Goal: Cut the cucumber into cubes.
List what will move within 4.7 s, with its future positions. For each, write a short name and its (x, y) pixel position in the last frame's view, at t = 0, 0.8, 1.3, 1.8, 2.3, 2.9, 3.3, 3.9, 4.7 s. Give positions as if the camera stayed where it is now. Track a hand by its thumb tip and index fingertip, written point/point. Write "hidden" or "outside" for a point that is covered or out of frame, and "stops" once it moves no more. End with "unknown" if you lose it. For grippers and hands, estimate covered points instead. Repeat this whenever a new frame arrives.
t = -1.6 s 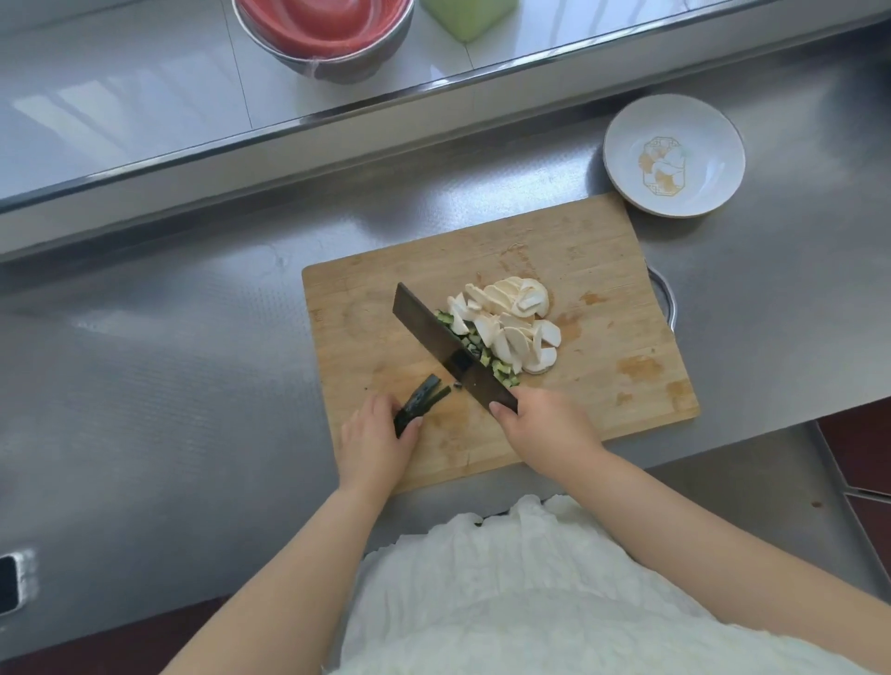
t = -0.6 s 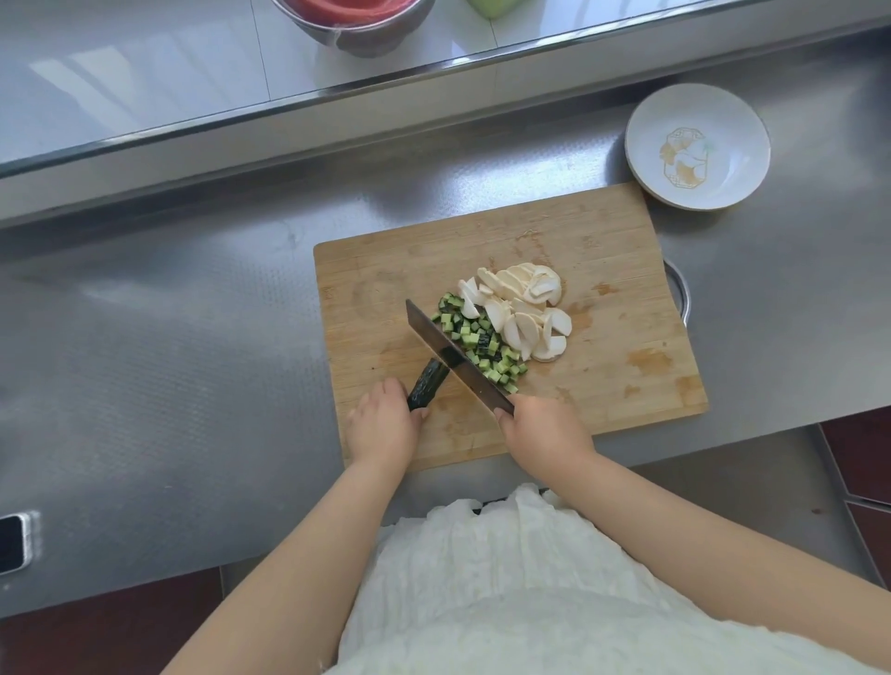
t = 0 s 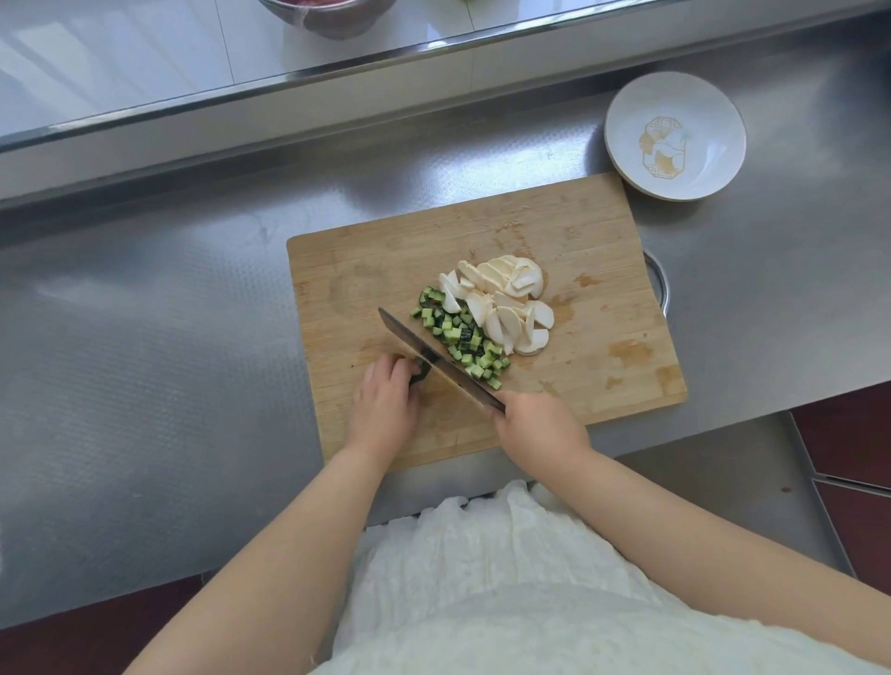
cleaver with wooden handle: (443, 363) (447, 362) (425, 378) (433, 371) (423, 385) (418, 391) (424, 389) (409, 407) (410, 414)
bunch of cucumber strips: (418, 372) (414, 373) (412, 376) (408, 380) (407, 382) (401, 390) (404, 392) (395, 399) (389, 407)
left hand: (415, 385)/(412, 372) (412, 387)/(411, 383) (410, 391)/(408, 385) (407, 404)/(408, 399) (404, 403)/(406, 396) (402, 414)/(403, 405) (402, 410)/(402, 406) (390, 423)/(395, 415) (388, 427)/(390, 421)
right hand: (491, 400)/(498, 411) (486, 407)/(498, 422) (495, 421)/(490, 428) (481, 412)/(488, 425) (502, 433)/(489, 438) (479, 429)/(481, 438) (476, 432)/(480, 441) (484, 446)/(480, 452) (470, 449)/(475, 460)

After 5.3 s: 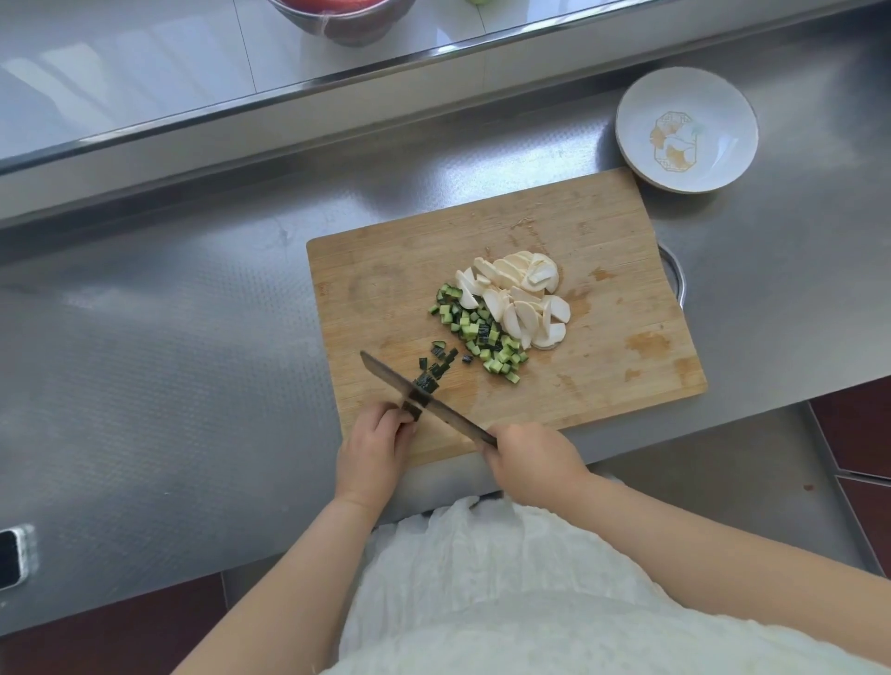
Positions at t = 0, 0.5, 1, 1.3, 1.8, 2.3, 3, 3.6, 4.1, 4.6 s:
cleaver with wooden handle: (430, 402) (420, 414) (433, 403) (447, 379) (436, 394) (442, 392) (434, 401) (447, 371) (501, 317) (525, 353)
bunch of cucumber strips: (412, 408) (405, 412) (401, 429) (411, 404) (419, 393) (422, 395) (417, 398) (416, 389) hidden hidden
left hand: (410, 428)/(406, 425) (408, 429)/(406, 423) (410, 437)/(396, 423) (418, 410)/(405, 402) (419, 409)/(418, 403) (422, 407)/(416, 404) (416, 411)/(413, 407) (413, 385)/(403, 385) (441, 376)/(433, 339) (471, 343)/(473, 348)
right hand: (483, 436)/(495, 453) (482, 449)/(491, 463) (476, 440)/(497, 460) (488, 417)/(504, 440) (497, 428)/(501, 442) (494, 428)/(505, 444) (491, 434)/(499, 448) (489, 412)/(507, 433) (522, 361)/(529, 378) (583, 377)/(585, 345)

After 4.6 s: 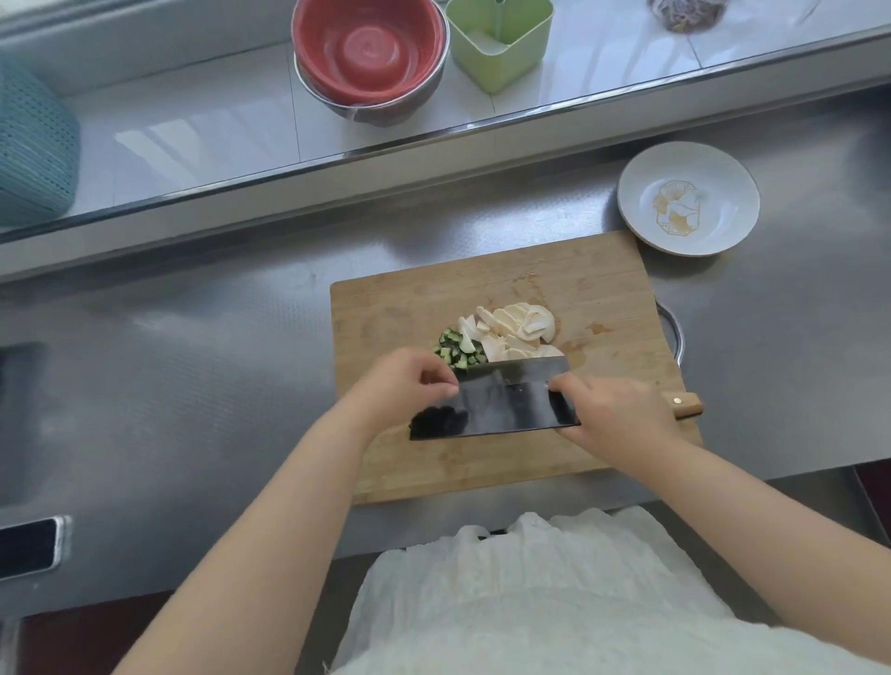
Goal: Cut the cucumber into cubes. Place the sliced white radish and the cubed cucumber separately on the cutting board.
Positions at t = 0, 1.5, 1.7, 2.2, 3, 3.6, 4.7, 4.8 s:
cleaver with wooden handle: (508, 398) (666, 336) stops
pile of cucumber cubes: (459, 352) (474, 379) (468, 380) (469, 379) (457, 377) stops
left hand: (456, 385)/(457, 389) (448, 342)/(452, 323) (455, 340)/(460, 338) (469, 345)/(465, 341) (476, 340)/(481, 343) (478, 349)/(483, 352) (472, 346)/(484, 344) (474, 348)/(483, 344)
right hand: (564, 426)/(566, 395) (665, 388)/(701, 369) (661, 387)/(702, 363) (580, 371)/(601, 348) (462, 396)/(486, 376) (524, 370)/(525, 349) (493, 362)/(494, 370) (488, 367)/(485, 374)

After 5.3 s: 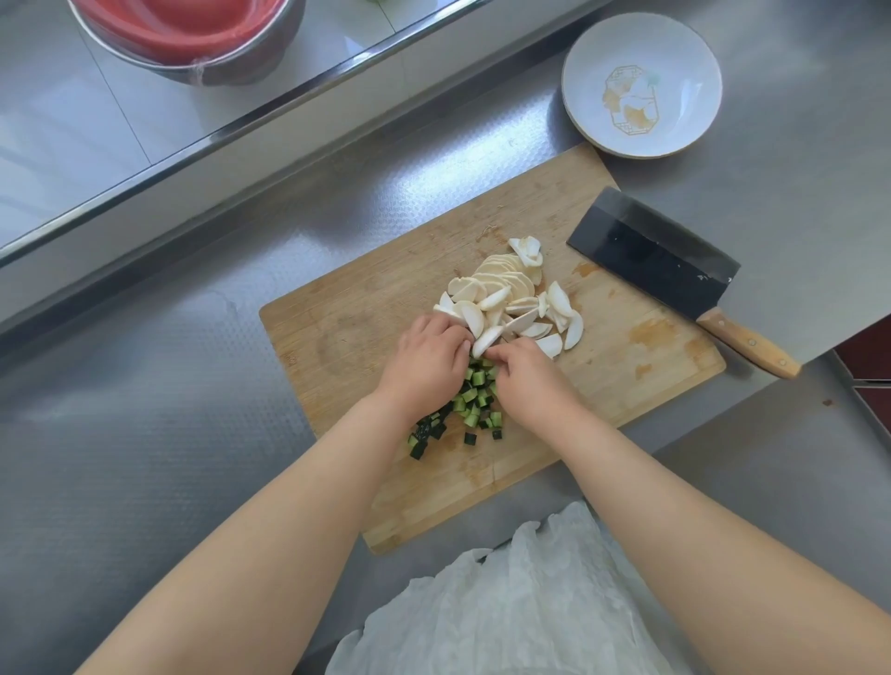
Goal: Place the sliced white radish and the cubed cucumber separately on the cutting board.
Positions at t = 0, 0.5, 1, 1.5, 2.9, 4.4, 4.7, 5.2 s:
cleaver with wooden handle: (661, 260) (661, 260) (661, 260) (661, 260) (547, 313) (506, 311) (517, 284) (541, 262)
pile of white radish slices: (511, 298) (510, 297) (508, 295) (509, 298) (517, 299) (520, 281) (542, 261) (566, 239)
left hand: (466, 339)/(469, 344) (462, 339)/(484, 338) (505, 366)/(492, 352) (503, 360)/(491, 358) (491, 372)/(483, 359) (483, 363)/(470, 356) (484, 351)/(471, 351) (478, 324)/(465, 320)
right hand: (501, 360)/(483, 344) (514, 357)/(494, 334) (505, 359)/(508, 350) (547, 328)/(558, 300) (609, 353)/(612, 363) (552, 340)/(557, 343) (559, 321)/(567, 334) (575, 301)/(588, 318)

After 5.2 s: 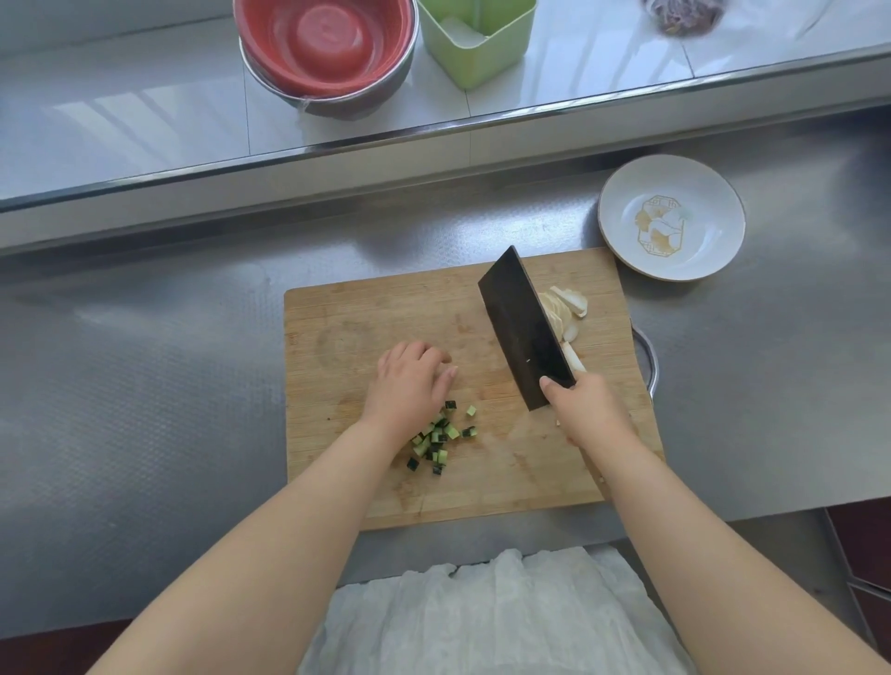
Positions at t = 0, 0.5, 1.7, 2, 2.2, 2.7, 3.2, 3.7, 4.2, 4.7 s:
cleaver with wooden handle: (528, 333) (535, 374) (418, 465) (387, 399) (376, 377) (355, 355) (465, 342) (402, 332) (389, 332) (391, 343)
pile of cucumber cubes: (433, 429) (433, 429) (405, 411) (397, 369) (391, 348) (385, 332) (386, 348) (371, 348) (362, 348) (349, 337)
left hand: (452, 365)/(445, 359) (447, 372)/(445, 355) (311, 372)/(331, 358) (283, 365)/(306, 351) (279, 351)/(303, 339) (273, 339)/(306, 336) (321, 344)/(335, 325) (331, 357)/(344, 325) (372, 391)/(357, 331) (378, 391)/(392, 346)
right hand: (543, 375)/(549, 394) (561, 417)/(567, 424) (477, 444)/(506, 430) (441, 383)/(462, 373) (429, 366)/(447, 358) (410, 363)/(428, 361) (487, 400)/(484, 428) (400, 386)/(434, 376) (406, 385)/(402, 386) (429, 382)/(412, 421)

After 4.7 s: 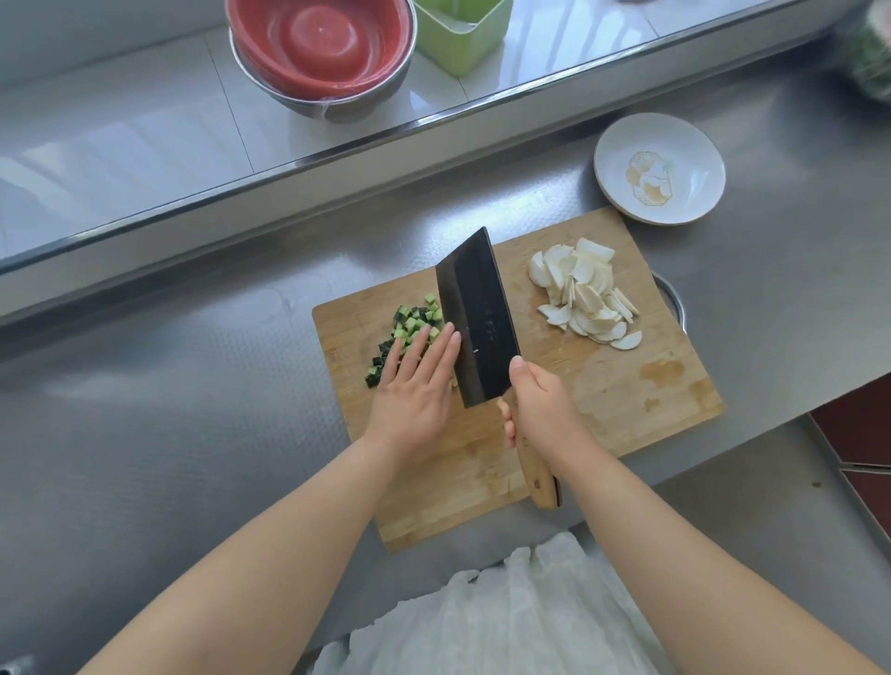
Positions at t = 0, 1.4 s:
cleaver with wooden handle: (479, 322) (705, 300)
pile of cucumber cubes: (408, 334) (451, 340)
left hand: (444, 382)/(449, 335) (517, 342)/(515, 350)
right hand: (513, 355)/(506, 396) (741, 355)/(741, 317)

